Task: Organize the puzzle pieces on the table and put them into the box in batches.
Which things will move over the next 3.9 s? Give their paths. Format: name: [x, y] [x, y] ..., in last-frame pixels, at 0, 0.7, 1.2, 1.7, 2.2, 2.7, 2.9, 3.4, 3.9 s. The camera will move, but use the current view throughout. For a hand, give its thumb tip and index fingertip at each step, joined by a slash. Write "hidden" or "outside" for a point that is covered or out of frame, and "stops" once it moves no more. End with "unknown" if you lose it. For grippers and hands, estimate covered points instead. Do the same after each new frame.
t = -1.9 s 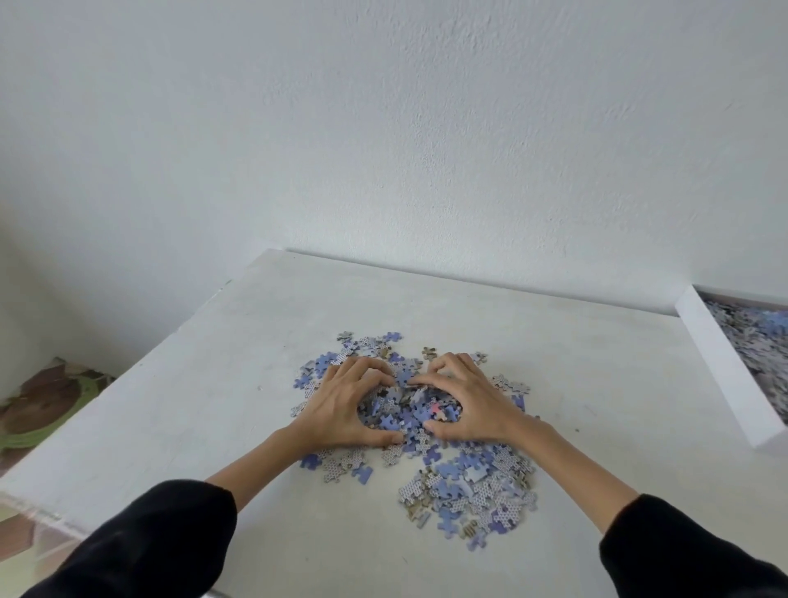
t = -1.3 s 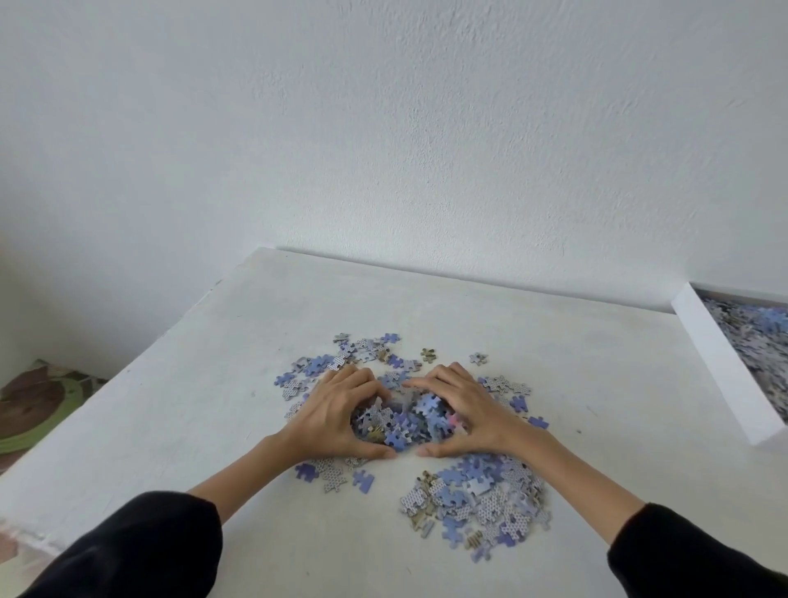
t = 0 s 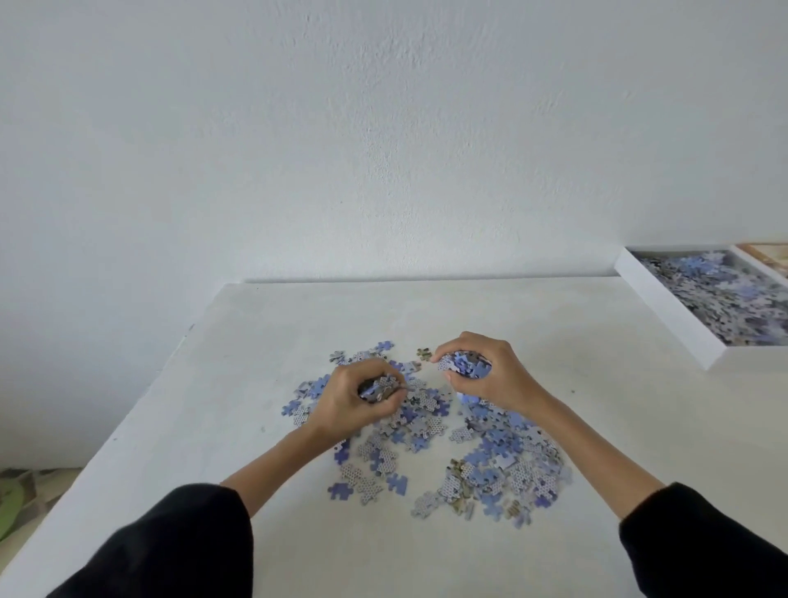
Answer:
handful of puzzle pieces: [379, 388] [546, 325] [685, 292] [749, 284] hidden hidden hidden hidden hidden
handful of puzzle pieces: [465, 365] [621, 305] [744, 276] [781, 281] hidden hidden hidden hidden hidden
left hand: [402, 391]/[406, 386] [569, 328]/[573, 318] [708, 297]/[714, 288] [777, 289]/[777, 281] [762, 296]/[751, 290] [735, 300]/[732, 284] [743, 315]/[737, 295] [662, 276]/[663, 260] [452, 343]/[456, 332]
right hand: [443, 371]/[432, 360] [599, 314]/[589, 301] [716, 284]/[709, 270] [753, 286]/[747, 271] [757, 277]/[748, 268] [755, 285]/[737, 273] [751, 284]/[735, 277] [717, 277]/[705, 262] [561, 353]/[546, 336]

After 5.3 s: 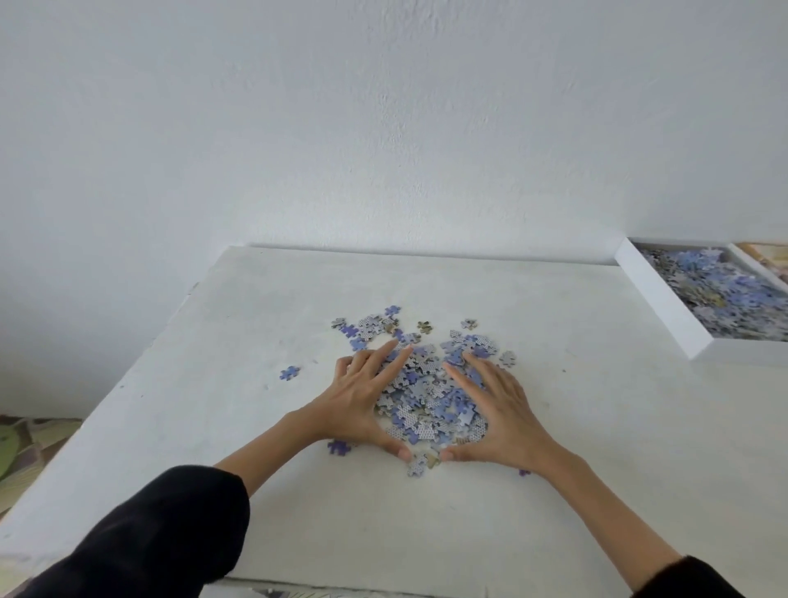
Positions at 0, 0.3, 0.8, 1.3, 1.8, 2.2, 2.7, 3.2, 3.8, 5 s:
pile of blue and grey puzzle pieces: [425, 395] [429, 389] [428, 393] [414, 392] [407, 397] [412, 401] [464, 330] stops
handful of puzzle pieces: hidden hidden hidden hidden [383, 404] [382, 400] [372, 390] [384, 356] [470, 321] [736, 272]
handful of puzzle pieces: hidden hidden hidden hidden [432, 395] [439, 374] [444, 358] [467, 346] [561, 304] [770, 273]
left hand: [412, 456]/[411, 341] [421, 458]/[419, 338] [436, 420]/[420, 370] [407, 439]/[396, 345] [407, 417]/[393, 387] [393, 412]/[383, 386] [382, 398]/[393, 368] [421, 355]/[417, 366] [505, 326]/[509, 310] [766, 280]/[756, 276]
right hand: [444, 457]/[448, 359] [455, 434]/[452, 333] [446, 422]/[442, 381] [434, 443]/[422, 347] [413, 416]/[415, 378] [422, 389]/[420, 368] [424, 364]/[414, 345] [446, 352]/[433, 331] [537, 313]/[526, 292] [748, 275]/[743, 259]

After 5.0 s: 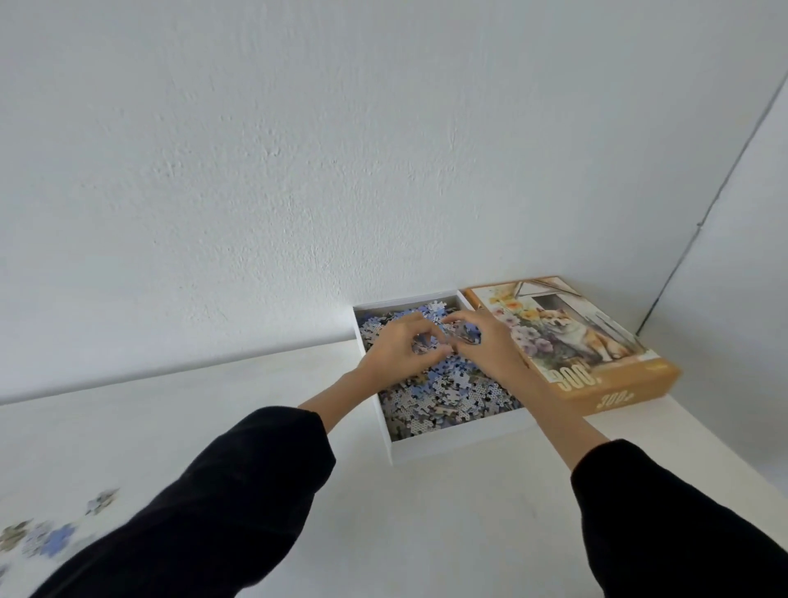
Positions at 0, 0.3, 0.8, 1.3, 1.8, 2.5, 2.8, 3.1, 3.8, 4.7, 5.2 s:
pile of blue and grey puzzle pieces: [43, 539] [43, 539] [43, 539] [43, 539] [43, 539] [43, 539] [43, 539] outside outside outside outside
left hand: [449, 346]/[445, 341] [431, 348]/[427, 338] [421, 339]/[421, 323] [416, 355]/[413, 327] [367, 359]/[378, 339] [25, 534]/[65, 491] outside outside outside outside outside
right hand: [445, 338]/[440, 320] [456, 332]/[447, 322] [457, 330]/[448, 322] [451, 339]/[444, 318] [428, 346]/[417, 324] [151, 490]/[131, 461] outside/[51, 568] outside outside outside outside

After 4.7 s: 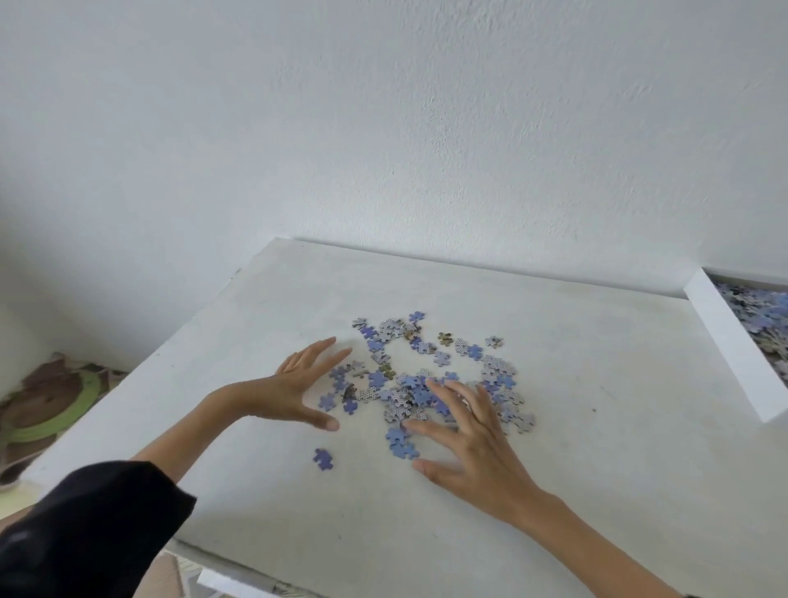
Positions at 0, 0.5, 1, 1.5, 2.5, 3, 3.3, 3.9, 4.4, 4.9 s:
pile of blue and grey puzzle pieces: [421, 392] [426, 394] [436, 382] [422, 384] [430, 390] [431, 392] [435, 386] [431, 391] [433, 395] [451, 387]
handful of puzzle pieces: hidden hidden hidden hidden hidden hidden hidden [409, 392] [403, 396] [389, 382]
handful of puzzle pieces: hidden hidden hidden hidden hidden hidden hidden [459, 392] [464, 386] [472, 367]
left hand: [340, 430]/[351, 347] [305, 354]/[319, 344] [341, 389]/[334, 337] [405, 420]/[382, 339] [426, 318]/[431, 309] [388, 444]/[392, 333] [422, 436]/[416, 324] [426, 419]/[421, 372] [422, 404]/[411, 388] [418, 378]/[413, 375]
right hand: [413, 459]/[399, 414] [325, 490]/[301, 458] [389, 436]/[382, 386] [431, 419]/[456, 354] [460, 368]/[449, 338] [466, 468]/[466, 357] [442, 444]/[448, 340] [436, 410]/[435, 375] [450, 387]/[446, 378] [447, 364]/[441, 351]

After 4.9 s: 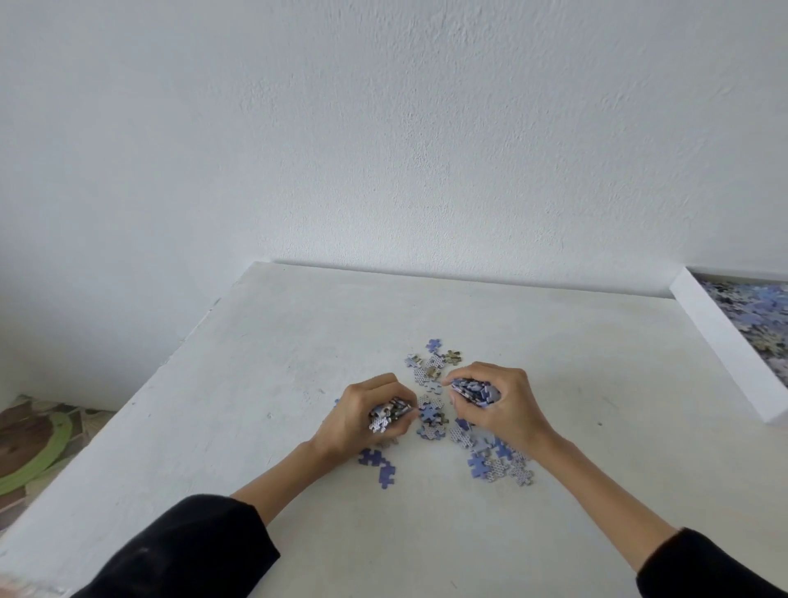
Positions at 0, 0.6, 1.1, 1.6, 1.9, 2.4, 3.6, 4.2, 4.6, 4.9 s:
pile of blue and grey puzzle pieces: [433, 422] [433, 422] [433, 422] [433, 422] [433, 422] [433, 422] [433, 422] [433, 422] [424, 412] [418, 401]
handful of puzzle pieces: [389, 414] [431, 377] [630, 359] outside outside hidden hidden hidden hidden hidden
handful of puzzle pieces: [475, 392] [531, 360] [766, 317] outside outside hidden hidden hidden hidden hidden
left hand: [419, 408]/[414, 405] [460, 375]/[460, 370] [664, 356]/[661, 351] outside outside outside [645, 297]/[628, 285] [412, 425]/[407, 370] [404, 453]/[384, 363] [389, 439]/[368, 360]
right hand: [449, 391]/[442, 378] [503, 360]/[495, 349] [729, 311]/[722, 304] outside outside outside [698, 306]/[677, 292] [480, 440]/[495, 380] [430, 431]/[465, 374] [444, 370]/[450, 341]

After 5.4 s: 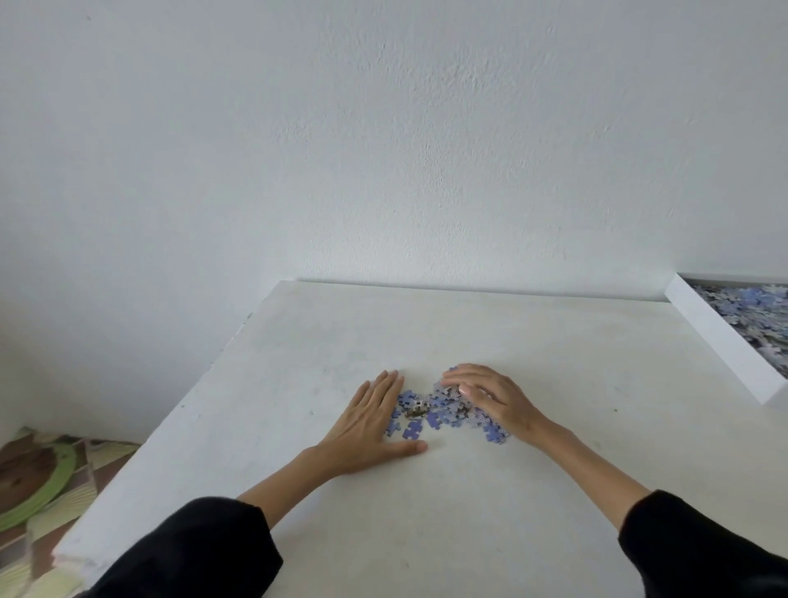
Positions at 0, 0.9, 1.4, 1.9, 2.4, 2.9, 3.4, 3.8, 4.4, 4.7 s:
small handful of puzzle pieces: hidden hidden [421, 407] [430, 406] [427, 405] [428, 401] [457, 382] [586, 350] [768, 301] outside
small handful of puzzle pieces: hidden hidden [475, 408] [475, 402] [478, 409] [480, 399] [521, 364] [651, 337] outside outside
left hand: [426, 444]/[401, 369] [446, 421]/[442, 371] [441, 413]/[426, 396] [443, 413]/[431, 391] [437, 409]/[430, 388] [436, 407]/[430, 387] [471, 387]/[465, 366] [604, 357]/[600, 340] [787, 309]/[777, 290] outside
right hand: [458, 384]/[438, 380] [455, 418]/[450, 374] [457, 415]/[465, 400] [463, 400]/[455, 394] [455, 426]/[457, 397] [461, 395]/[459, 392] [501, 360]/[491, 362] [627, 330]/[614, 334] outside/[787, 280] outside

